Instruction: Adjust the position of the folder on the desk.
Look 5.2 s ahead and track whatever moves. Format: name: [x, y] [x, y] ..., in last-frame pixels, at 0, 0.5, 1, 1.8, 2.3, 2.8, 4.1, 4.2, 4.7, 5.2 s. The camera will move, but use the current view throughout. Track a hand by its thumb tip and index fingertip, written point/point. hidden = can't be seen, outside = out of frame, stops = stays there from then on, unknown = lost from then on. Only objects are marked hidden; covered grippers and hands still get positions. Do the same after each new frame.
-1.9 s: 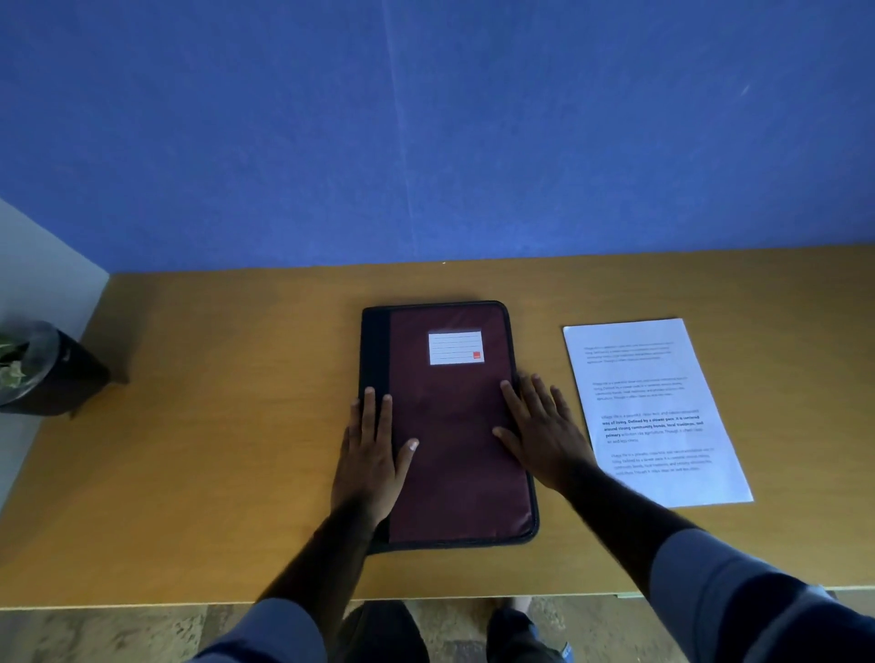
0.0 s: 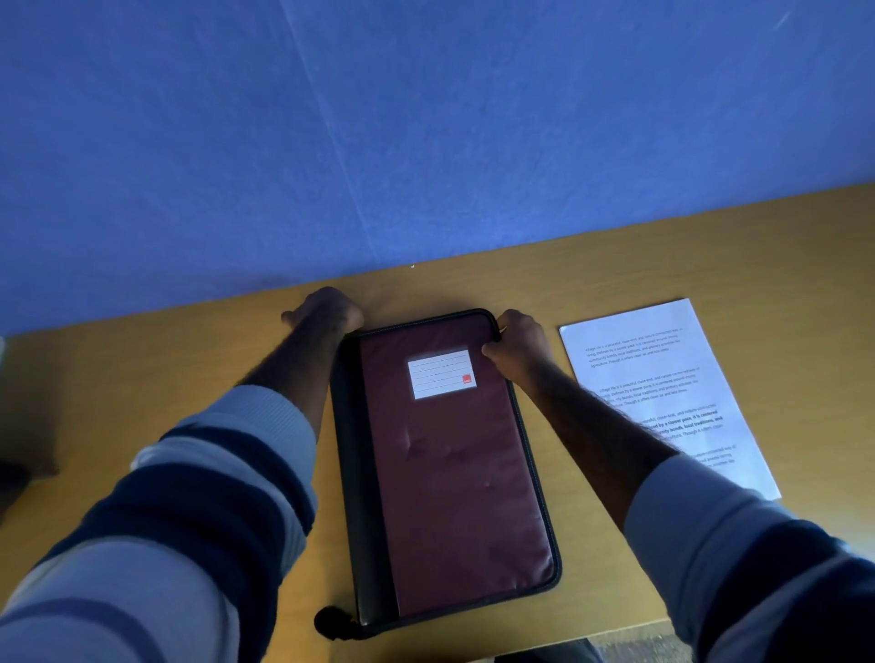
maroon zippered document folder: [437, 462] [443, 459] [447, 458] [444, 460] [447, 458] [447, 464] [447, 480] [446, 487] [440, 500] [442, 501]
left hand: [356, 328]/[345, 328] [436, 303]/[427, 302] [506, 307]/[483, 305] [476, 314]/[465, 309] [478, 311]/[476, 308] [473, 314]/[478, 314] [495, 611]/[443, 523] [495, 612]/[443, 523] [497, 614]/[447, 527] [522, 632]/[487, 627]
right hand: [494, 350]/[499, 335] [497, 351]/[498, 338] [504, 330]/[503, 322] [517, 319]/[501, 314] [533, 360]/[520, 358] [553, 435]/[539, 430] [582, 542]/[565, 529] [589, 567]/[570, 550] [547, 636]/[529, 616] [564, 593]/[567, 556]

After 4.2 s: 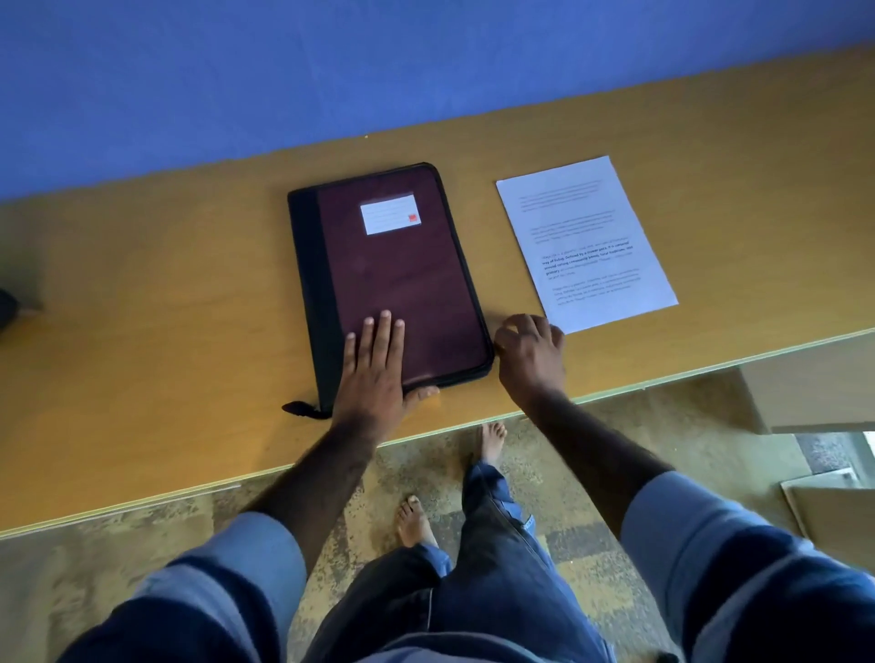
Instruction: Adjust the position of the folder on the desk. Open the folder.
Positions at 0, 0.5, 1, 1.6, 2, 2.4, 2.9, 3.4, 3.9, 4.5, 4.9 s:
maroon zippered document folder: [390, 282] [386, 281] [385, 280] [382, 279] [385, 281] [386, 279] [388, 279] [388, 279] [357, 274] [259, 302] [290, 313]
left hand: [435, 386]/[391, 324] [436, 384]/[393, 321] [456, 395]/[430, 403] [450, 388]/[443, 398] [440, 391]/[433, 397] [400, 402]/[390, 404] [308, 436]/[301, 444] [319, 379]/[296, 360] [315, 309]/[315, 304] [68, 268]/[149, 285] [96, 331]/[111, 336]
right hand: [515, 356]/[501, 348] [480, 407]/[466, 397] [491, 367]/[496, 344] [474, 356]/[470, 331] [471, 348]/[481, 324] [471, 336]/[483, 338] [471, 334]/[482, 333] [467, 331]/[479, 336] [356, 288]/[372, 323] [143, 378]/[167, 337] [349, 331]/[364, 294]

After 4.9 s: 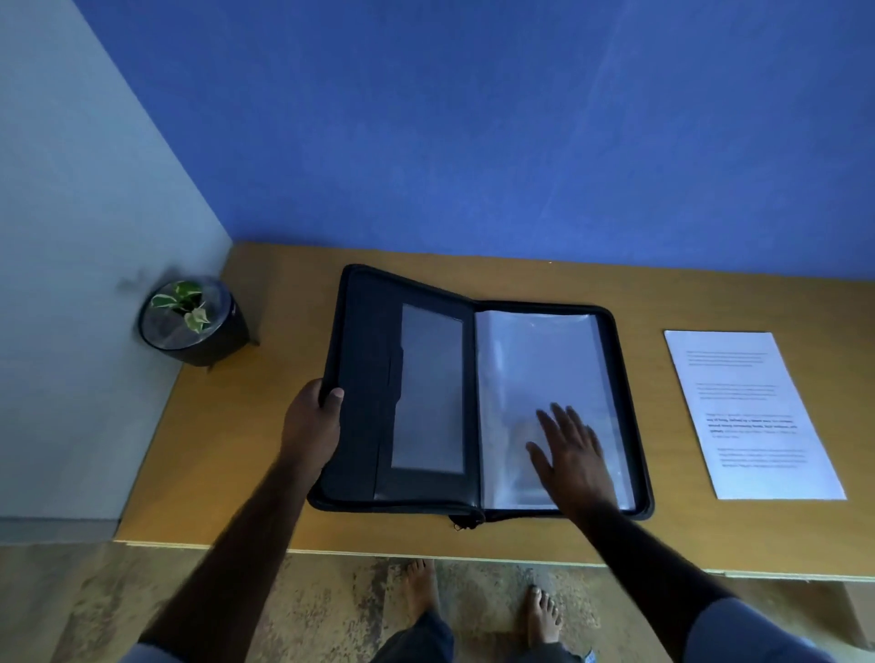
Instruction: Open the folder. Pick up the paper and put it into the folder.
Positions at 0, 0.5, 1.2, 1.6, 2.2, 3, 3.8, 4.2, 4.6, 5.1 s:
stack of printed white paper: [749, 410] [749, 410] [749, 410] [749, 410] [749, 410] [750, 413] [762, 410] [811, 348] [848, 315] [856, 324]
left hand: [336, 388]/[336, 392] [381, 434]/[352, 399] [419, 437]/[389, 398] [528, 436]/[510, 391] [640, 421]/[599, 384] [700, 429]/[679, 373] [706, 420]/[685, 368] [789, 351]/[780, 341] [806, 324]/[802, 309] [827, 323]/[816, 303]
right hand: [535, 443]/[547, 409] [560, 463]/[588, 426] [560, 465]/[587, 426] [576, 468]/[585, 429] [729, 419]/[716, 407] [763, 373]/[760, 340] [802, 403]/[795, 399] [856, 356]/[839, 340] [874, 343]/[873, 320] [869, 345]/[872, 324]

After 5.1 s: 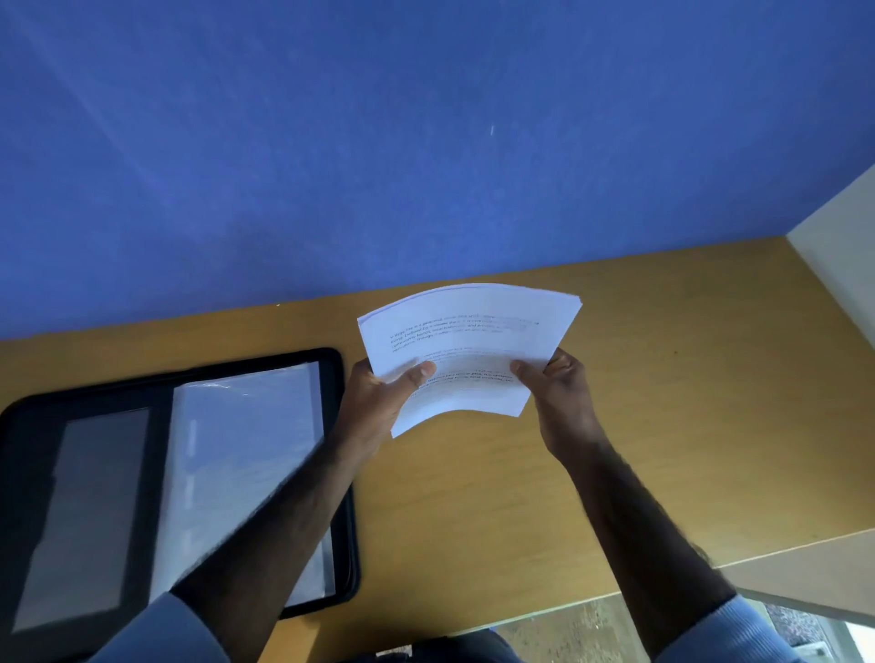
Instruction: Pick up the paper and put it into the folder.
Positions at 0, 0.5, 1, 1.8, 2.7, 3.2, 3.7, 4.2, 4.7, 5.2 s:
stack of printed white paper: [469, 354] [468, 367] [470, 371] [403, 381] [338, 352] [265, 276] [184, 279] [148, 308] [160, 316] [186, 324]
left hand: [430, 362]/[427, 339] [431, 369]/[433, 344] [430, 373]/[432, 351] [353, 356]/[359, 347] [223, 415]/[216, 392] [197, 407]/[210, 403] [227, 406]/[232, 408] [241, 393]/[245, 399] [257, 399]/[264, 397] [264, 380]/[275, 377]
right hand: [513, 365]/[505, 344] [517, 369]/[505, 351] [517, 382]/[503, 367] [470, 398]/[463, 400] [385, 369]/[382, 371] [328, 287]/[331, 291] [275, 269]/[272, 278] [241, 302]/[237, 307] [245, 310]/[237, 315] [264, 318]/[257, 325]

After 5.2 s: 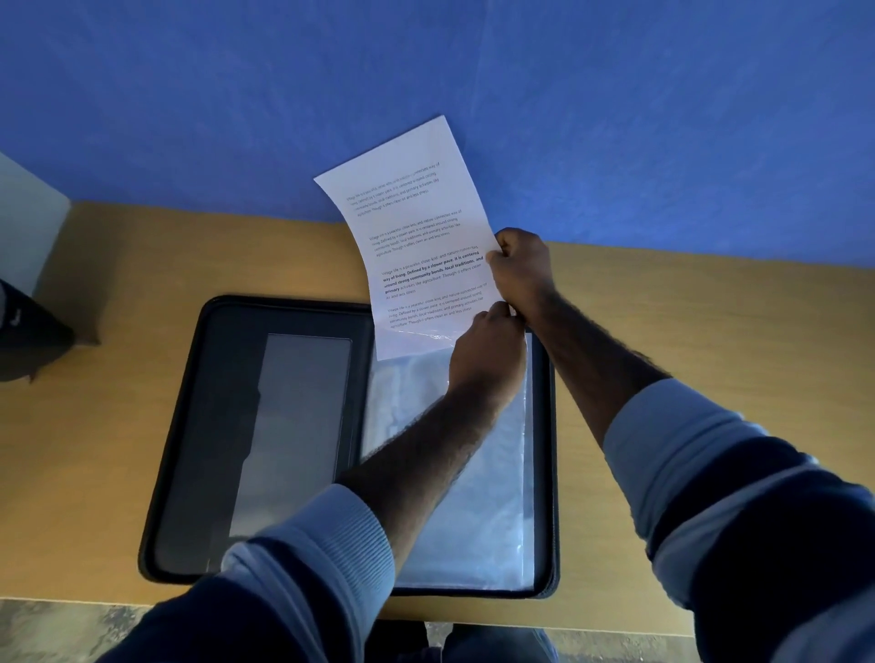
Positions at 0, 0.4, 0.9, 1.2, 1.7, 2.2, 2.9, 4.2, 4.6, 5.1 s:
stack of printed white paper: [421, 246] [433, 261] [441, 276] [448, 301] [450, 330] [453, 370] [453, 399] [454, 440] [456, 450] [456, 450]
left hand: [506, 332]/[514, 330] [509, 314]/[512, 320] [461, 319]/[470, 328] [461, 322]/[473, 329] [463, 319]/[466, 317] [464, 307]/[472, 312] [482, 310]/[468, 290] [435, 417]/[407, 369] [435, 421]/[406, 372] [408, 451]/[386, 399]
right hand: [501, 257]/[494, 264] [508, 282]/[509, 283] [504, 304]/[500, 298] [496, 289]/[489, 286] [520, 282]/[518, 287] [517, 307]/[513, 311] [526, 312]/[513, 313] [532, 318]/[520, 316] [477, 434]/[499, 390] [493, 454]/[521, 408]

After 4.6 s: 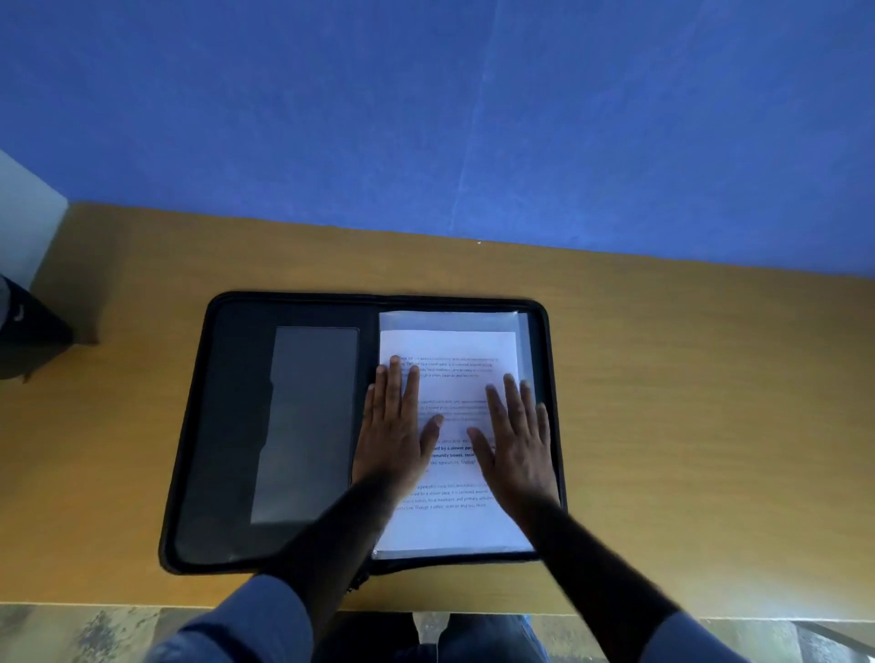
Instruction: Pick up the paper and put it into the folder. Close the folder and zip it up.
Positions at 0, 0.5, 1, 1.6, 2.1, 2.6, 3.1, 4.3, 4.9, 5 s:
maroon zippered document folder: [368, 428] [368, 428] [368, 428] [371, 431] [345, 456] [347, 467] [419, 450] [472, 428] [472, 403] [474, 403]
left hand: [434, 416]/[406, 369] [409, 445]/[386, 396] [264, 492]/[209, 468] [179, 472]/[167, 462] [91, 443]/[154, 472] [159, 502]/[239, 446] [372, 505]/[370, 440] [434, 500]/[408, 439] [351, 504]/[371, 472] [323, 534]/[357, 500]
right hand: [475, 427]/[495, 386] [490, 447]/[516, 403] [500, 454]/[522, 409] [478, 518]/[510, 460] [238, 514]/[286, 439] [219, 474]/[263, 408] [392, 468]/[381, 410] [563, 486]/[567, 438] [551, 490]/[566, 446] [537, 508]/[553, 466]

